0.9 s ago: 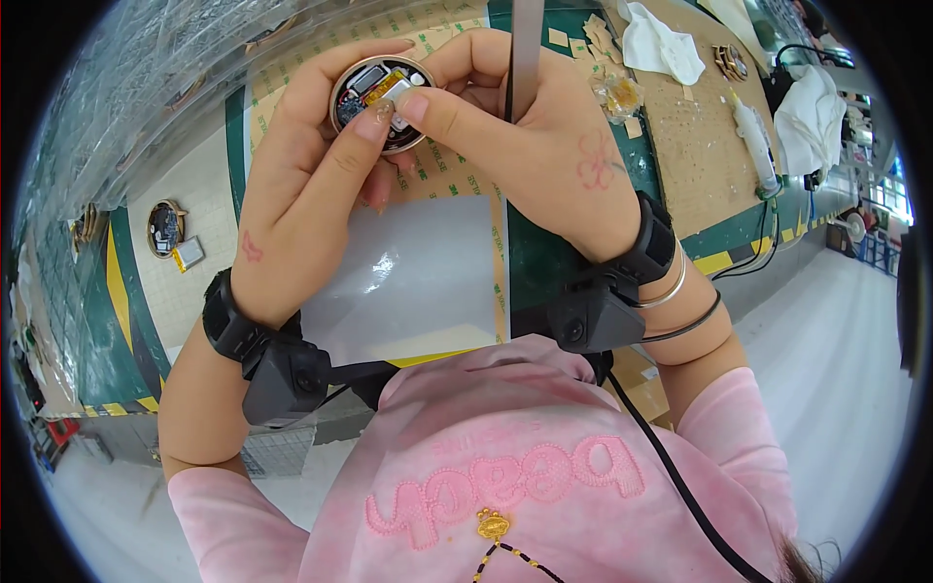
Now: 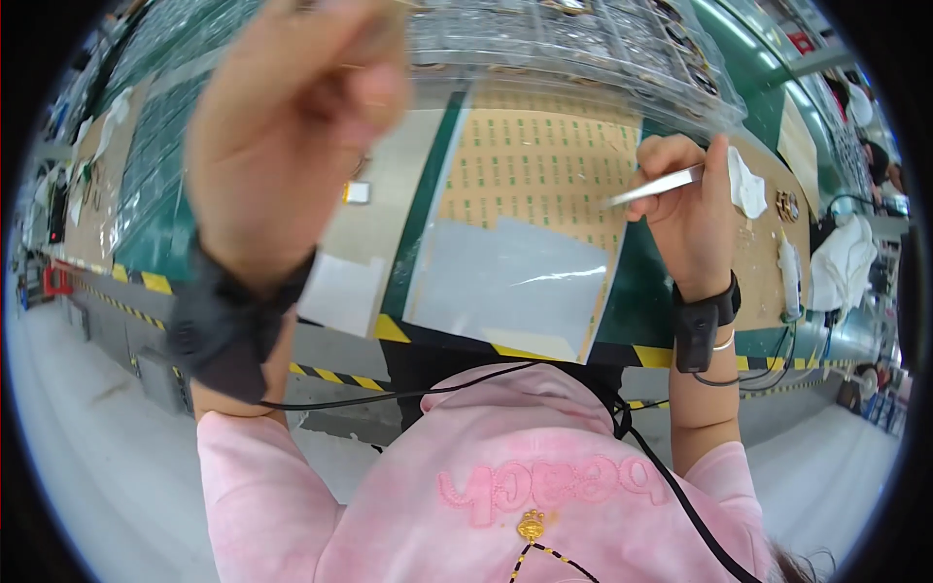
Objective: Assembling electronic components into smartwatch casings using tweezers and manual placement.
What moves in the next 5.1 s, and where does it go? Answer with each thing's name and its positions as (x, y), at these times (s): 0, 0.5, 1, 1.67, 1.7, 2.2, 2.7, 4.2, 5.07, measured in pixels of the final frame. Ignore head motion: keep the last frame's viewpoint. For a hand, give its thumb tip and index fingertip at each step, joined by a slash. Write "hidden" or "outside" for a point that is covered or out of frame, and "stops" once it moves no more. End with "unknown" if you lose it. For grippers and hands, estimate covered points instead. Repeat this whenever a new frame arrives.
round gold smartwatch casing with battery: (376, 32) (280, 289) (274, 318) (281, 285) (281, 286) (279, 280) (471, 225) (508, 219) (507, 224)
metal tweezers: (656, 185) (544, 220) (424, 247) (415, 256) (416, 257) (414, 244) (613, 209) (614, 207) (609, 219)
small gray adhesive patch: hidden hidden hidden hidden hidden (311, 265) (493, 196) (517, 192) (513, 196)
left hand: (347, 4)/(414, 3) (284, 280)/(294, 266) (289, 317)/(297, 299) (291, 281)/(277, 259) (291, 281)/(277, 259) (294, 280)/(281, 253) (484, 232)/(489, 194) (501, 215)/(532, 194) (497, 206)/(527, 204)
right hand: (698, 142)/(654, 155) (500, 213)/(492, 212) (375, 253)/(386, 255) (367, 259)/(379, 255) (367, 259)/(379, 255) (373, 249)/(377, 248) (594, 192)/(580, 198) (603, 209)/(594, 201) (591, 222)/(588, 207)

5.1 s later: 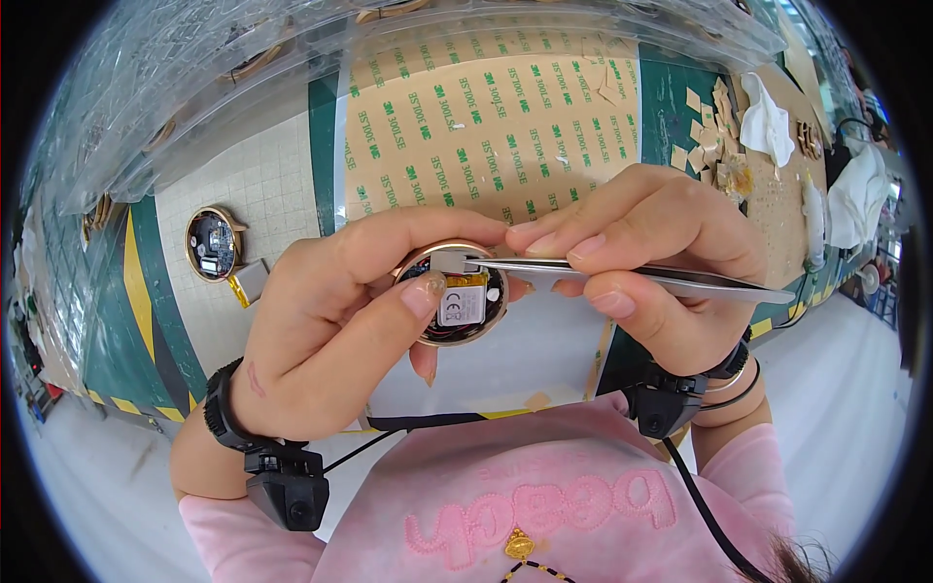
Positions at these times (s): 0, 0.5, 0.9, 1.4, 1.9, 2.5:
round gold smartwatch casing with battery: (452, 291) (451, 293) (453, 293) (445, 285) (444, 280) (440, 272)
metal tweezers: (627, 277) (627, 279) (626, 288) (588, 331) (581, 328) (583, 320)
small gray adhesive patch: (448, 261) (447, 261) (450, 260) (438, 246) (435, 238) (434, 233)
left hand: (424, 280)/(479, 231) (418, 272)/(475, 225) (421, 274)/(477, 226) (413, 262)/(472, 214) (409, 236)/(469, 203) (405, 225)/(466, 195)
right hand: (595, 290)/(587, 252) (594, 293)/(585, 256) (585, 298)/(585, 260) (551, 334)/(570, 305) (539, 325)/(553, 300) (541, 306)/(561, 281)

